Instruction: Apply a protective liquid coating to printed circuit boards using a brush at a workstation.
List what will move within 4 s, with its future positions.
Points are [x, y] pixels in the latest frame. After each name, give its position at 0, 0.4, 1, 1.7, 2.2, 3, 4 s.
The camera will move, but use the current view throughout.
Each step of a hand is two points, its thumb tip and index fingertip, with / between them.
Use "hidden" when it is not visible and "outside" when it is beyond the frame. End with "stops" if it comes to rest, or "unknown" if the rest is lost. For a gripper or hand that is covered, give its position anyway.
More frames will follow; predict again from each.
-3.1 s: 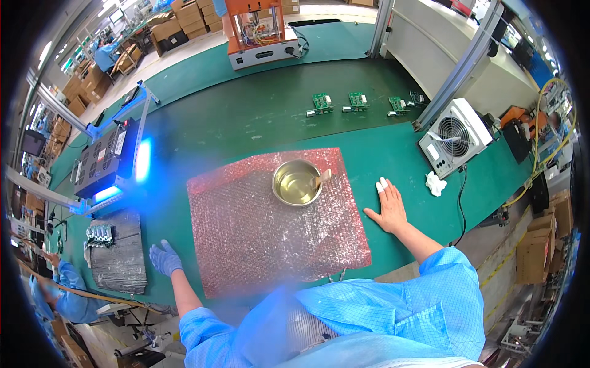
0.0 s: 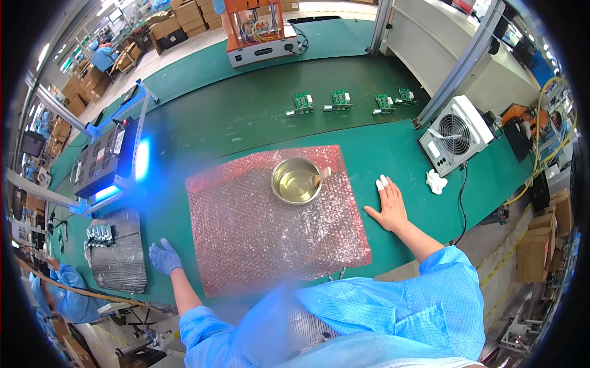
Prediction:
left hand: [163, 240]/[152, 245] [163, 240]/[152, 245] [163, 240]/[152, 245] [163, 240]/[152, 245] [163, 240]/[152, 245] [162, 239]/[151, 244] [237, 137]/[226, 135]

